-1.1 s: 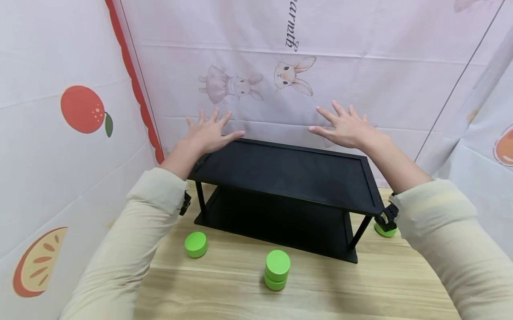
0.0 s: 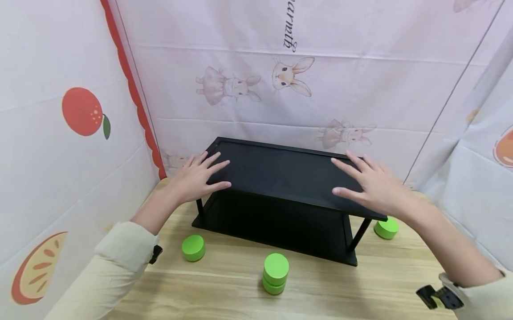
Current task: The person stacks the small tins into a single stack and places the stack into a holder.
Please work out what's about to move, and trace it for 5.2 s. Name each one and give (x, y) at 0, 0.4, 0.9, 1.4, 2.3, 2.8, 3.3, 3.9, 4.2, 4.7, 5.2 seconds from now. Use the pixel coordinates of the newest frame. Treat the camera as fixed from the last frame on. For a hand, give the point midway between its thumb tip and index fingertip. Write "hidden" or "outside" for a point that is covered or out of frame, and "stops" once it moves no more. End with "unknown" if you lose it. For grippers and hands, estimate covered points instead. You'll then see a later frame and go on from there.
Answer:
right hand: (330, 175) (337, 196) (341, 203) (353, 199) unknown

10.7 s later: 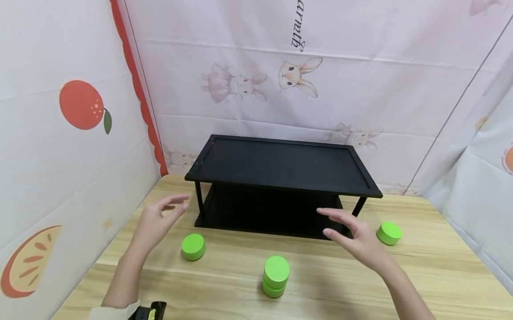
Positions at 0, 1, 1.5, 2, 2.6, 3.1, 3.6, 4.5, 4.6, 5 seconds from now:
left hand: (185, 201) (191, 239) (191, 243) stops
right hand: (318, 221) (283, 259) (279, 270) (276, 276) stops

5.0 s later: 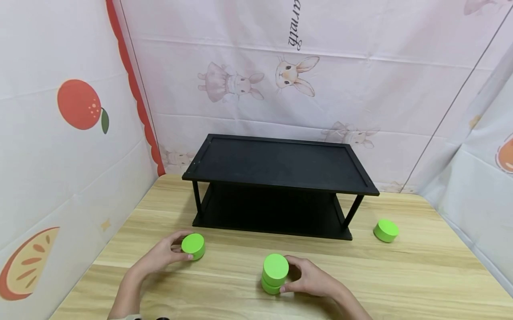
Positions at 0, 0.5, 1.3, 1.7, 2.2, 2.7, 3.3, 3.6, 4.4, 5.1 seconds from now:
small round green tin: (193, 246) (196, 247) (201, 247) (205, 246) (206, 244) (207, 243) (211, 244) (213, 244) (219, 245) (223, 247)
left hand: (191, 244) (194, 244) (199, 245) (202, 243) (205, 242) (206, 240) (209, 241) (211, 241) (218, 243) (222, 245)

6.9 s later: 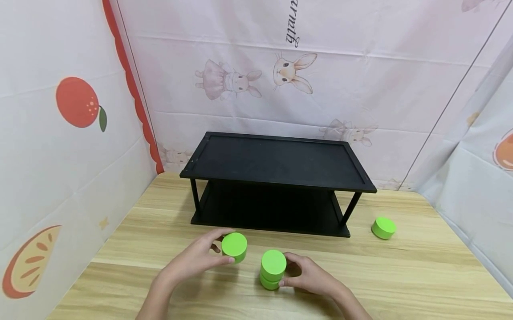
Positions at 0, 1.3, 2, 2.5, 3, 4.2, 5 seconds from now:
small round green tin: (234, 247) (251, 247) (257, 249) (263, 250) (268, 250) (276, 254) (276, 256)
left hand: (234, 245) (251, 245) (256, 247) (262, 248) (268, 248) (274, 252) (274, 254)

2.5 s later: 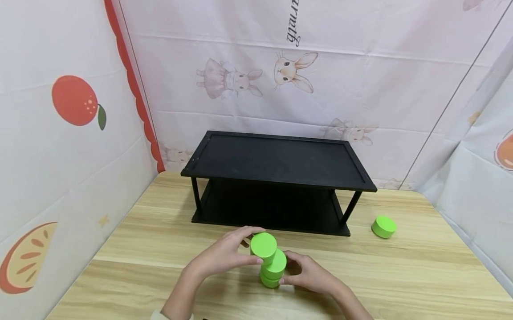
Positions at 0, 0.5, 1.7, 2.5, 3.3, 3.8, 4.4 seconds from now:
small round green tin: (263, 248) (269, 248) (276, 253) stops
left hand: (262, 246) (268, 246) (274, 250) (275, 252) (273, 254) stops

